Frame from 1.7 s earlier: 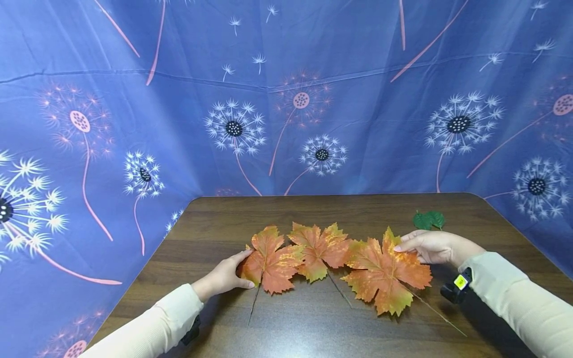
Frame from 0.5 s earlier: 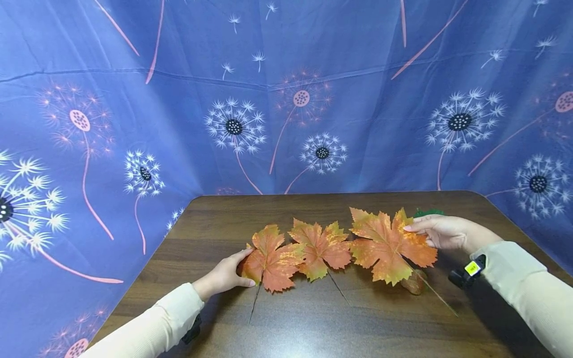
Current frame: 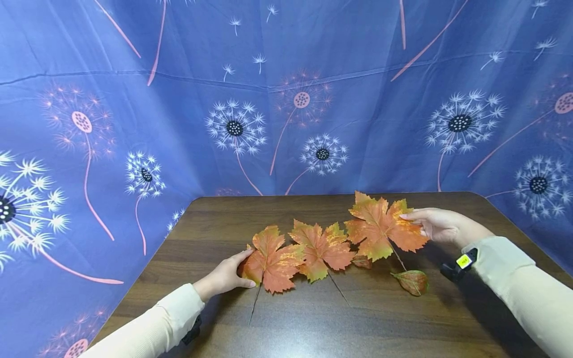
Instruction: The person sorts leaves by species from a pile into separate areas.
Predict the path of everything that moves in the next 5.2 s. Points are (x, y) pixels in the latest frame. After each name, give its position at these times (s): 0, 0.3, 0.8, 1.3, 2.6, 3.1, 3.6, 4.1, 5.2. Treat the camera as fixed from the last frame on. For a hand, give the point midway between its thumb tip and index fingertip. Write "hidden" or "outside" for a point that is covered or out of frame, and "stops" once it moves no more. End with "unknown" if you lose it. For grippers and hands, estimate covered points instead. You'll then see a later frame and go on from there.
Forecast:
large orange maple leaf: (384, 227) (376, 213) (374, 206) (368, 207) (361, 215) (351, 208) stops
right hand: (407, 218) (409, 209) (403, 204) (396, 204) (393, 209) (398, 208) (397, 204) (393, 201) (371, 210)

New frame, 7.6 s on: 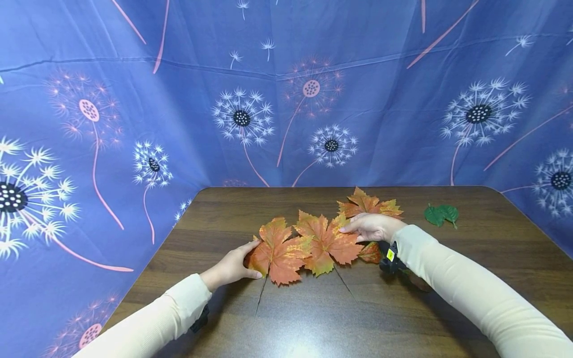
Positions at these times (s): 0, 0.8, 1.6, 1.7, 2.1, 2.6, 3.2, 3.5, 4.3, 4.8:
large orange maple leaf: (328, 242) (328, 236) (332, 226) (332, 223) (332, 212) (332, 198) (337, 197) (339, 196) (333, 208) (328, 213)
right hand: (351, 231) (346, 226) (352, 215) (352, 212) (356, 205) (359, 194) (360, 193) (362, 192) (359, 202) (350, 208)

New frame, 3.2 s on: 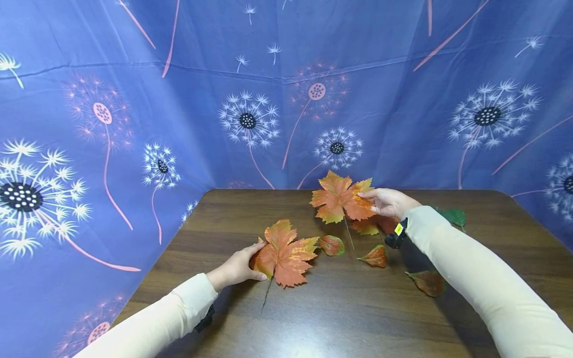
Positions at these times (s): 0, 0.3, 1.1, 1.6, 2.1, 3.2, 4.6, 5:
large orange maple leaf: (342, 199) (343, 198) (335, 211) (331, 215) (328, 214) (320, 217) stops
right hand: (366, 195) (367, 194) (364, 205) (356, 210) (366, 202) (380, 200) (327, 227) (316, 240)

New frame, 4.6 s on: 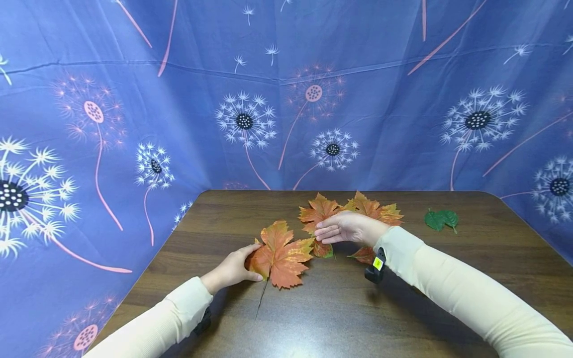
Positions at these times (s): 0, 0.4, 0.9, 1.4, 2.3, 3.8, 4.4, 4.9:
large orange maple leaf: (279, 257) (279, 257) (277, 255) (277, 255) (277, 248) (283, 207) (294, 201) (294, 205)
left hand: (266, 264) (266, 264) (266, 264) (266, 265) (266, 264) (278, 260) (282, 259) (283, 259)
right hand: (324, 228) (313, 241) (298, 254) (294, 256) (291, 244) (301, 203) (307, 198) (306, 205)

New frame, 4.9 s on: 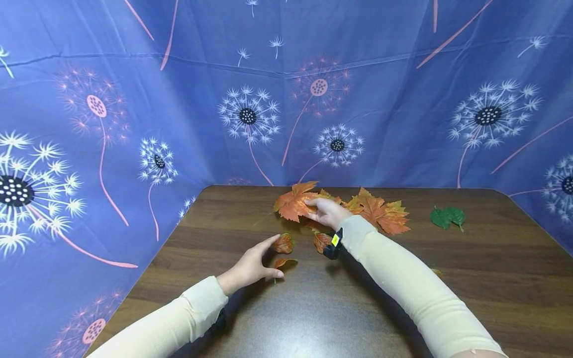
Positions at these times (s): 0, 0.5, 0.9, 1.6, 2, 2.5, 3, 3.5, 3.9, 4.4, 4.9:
right hand: (310, 201) (310, 206) (312, 210) (309, 210) (316, 207) (324, 207) (335, 204) (345, 199) (356, 198) (372, 195) (383, 190)

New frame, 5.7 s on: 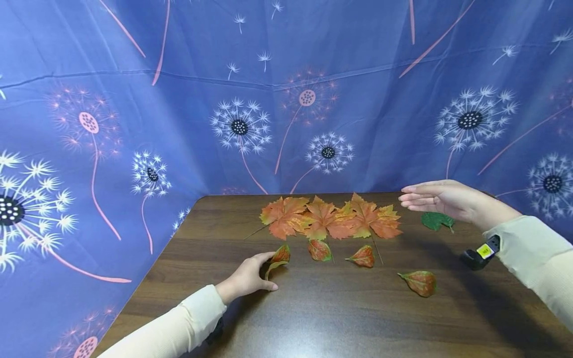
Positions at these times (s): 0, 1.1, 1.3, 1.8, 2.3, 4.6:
small orange-green oval leaf: (420, 282) (420, 282) (420, 285) (425, 288) (437, 275) hidden
right hand: (415, 192) (428, 267) (429, 276) (438, 286) (451, 273) unknown

